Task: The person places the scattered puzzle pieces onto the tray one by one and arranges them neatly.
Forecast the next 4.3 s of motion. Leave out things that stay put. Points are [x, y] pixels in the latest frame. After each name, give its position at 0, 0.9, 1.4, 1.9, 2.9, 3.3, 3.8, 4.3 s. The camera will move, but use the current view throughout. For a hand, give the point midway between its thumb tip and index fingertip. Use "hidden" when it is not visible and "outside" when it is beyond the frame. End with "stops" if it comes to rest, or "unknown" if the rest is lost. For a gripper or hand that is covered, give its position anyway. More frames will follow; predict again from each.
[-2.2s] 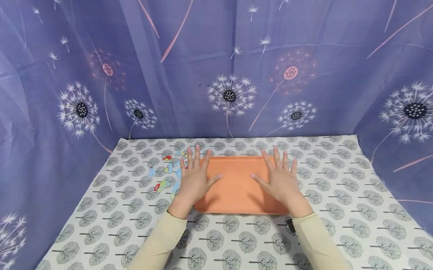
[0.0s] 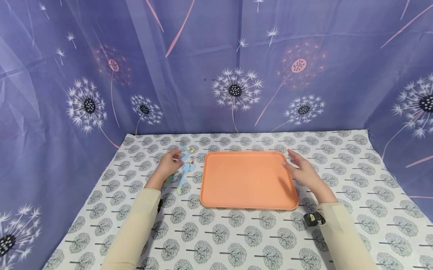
light blue rounded puzzle piece: [185, 167] [185, 167] [187, 167] [187, 165] [205, 156] [228, 152] [252, 152] [271, 154]
left hand: [184, 157] [188, 167] [188, 169] [189, 166] [206, 153] [229, 149] [252, 149] [272, 152]
right hand: [288, 155] [291, 167] stops

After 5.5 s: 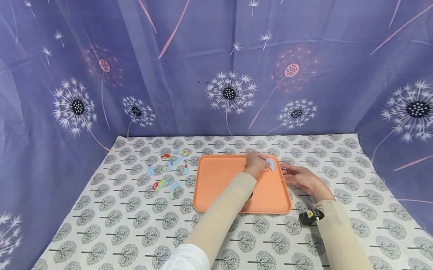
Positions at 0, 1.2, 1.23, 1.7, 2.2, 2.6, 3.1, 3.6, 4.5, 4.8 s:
left hand: [271, 163] [259, 156] [257, 156] [234, 151] [203, 150] [186, 156] [185, 162] [188, 164] [188, 162] [192, 159]

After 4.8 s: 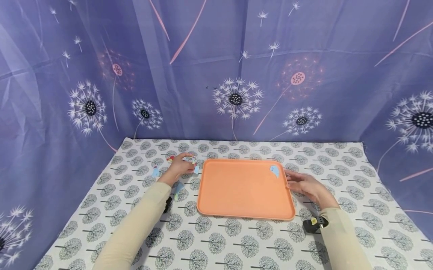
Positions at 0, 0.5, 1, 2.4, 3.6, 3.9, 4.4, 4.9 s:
blue puzzle piece with red and white pattern: [196, 166] [217, 162] [235, 159] [264, 169] [265, 172] stops
left hand: [197, 162] [217, 156] [236, 153] [262, 165] [265, 168] [262, 165] [245, 156] [217, 152]

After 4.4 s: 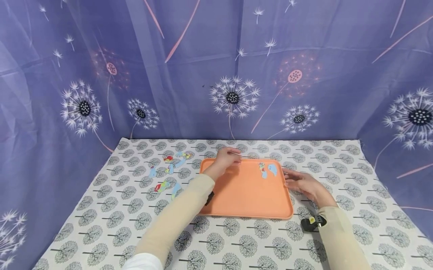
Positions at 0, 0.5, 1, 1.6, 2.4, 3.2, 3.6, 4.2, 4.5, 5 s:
blue puzzle piece with yellow tab: [170, 169] [170, 169] [170, 169] [170, 169] [171, 168] [175, 164] [187, 159] [215, 156] [228, 158] [242, 160]
left hand: [243, 156] [214, 152] [182, 155] [169, 162] [172, 169] [176, 162] [186, 157] [216, 153] [229, 156] [243, 158]

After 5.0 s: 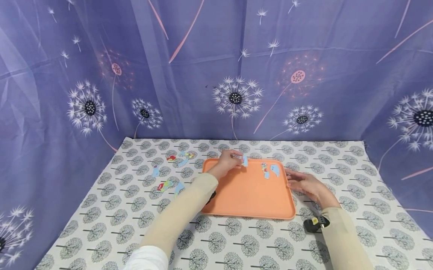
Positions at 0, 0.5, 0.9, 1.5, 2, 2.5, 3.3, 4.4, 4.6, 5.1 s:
blue puzzle piece with yellow tab: [245, 160] [256, 165] [256, 168] stops
left hand: [246, 159] [257, 164] [257, 166] [257, 168] [255, 167] [246, 161] [192, 167] [181, 189] stops

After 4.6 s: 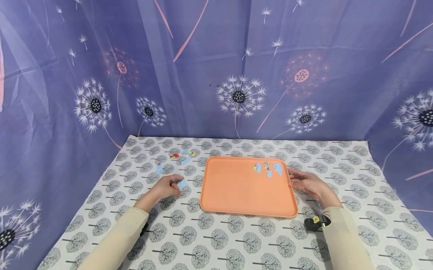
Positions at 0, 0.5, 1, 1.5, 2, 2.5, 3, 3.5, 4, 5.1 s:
curved blue and green puzzle piece: [182, 185] [183, 184] [182, 185] [200, 175] [224, 165] [236, 162] [246, 164] [248, 167] stops
left hand: [185, 186] [186, 185] [186, 179] [202, 168] [226, 160] [237, 158] [246, 160] [248, 163] [247, 165] [225, 158]

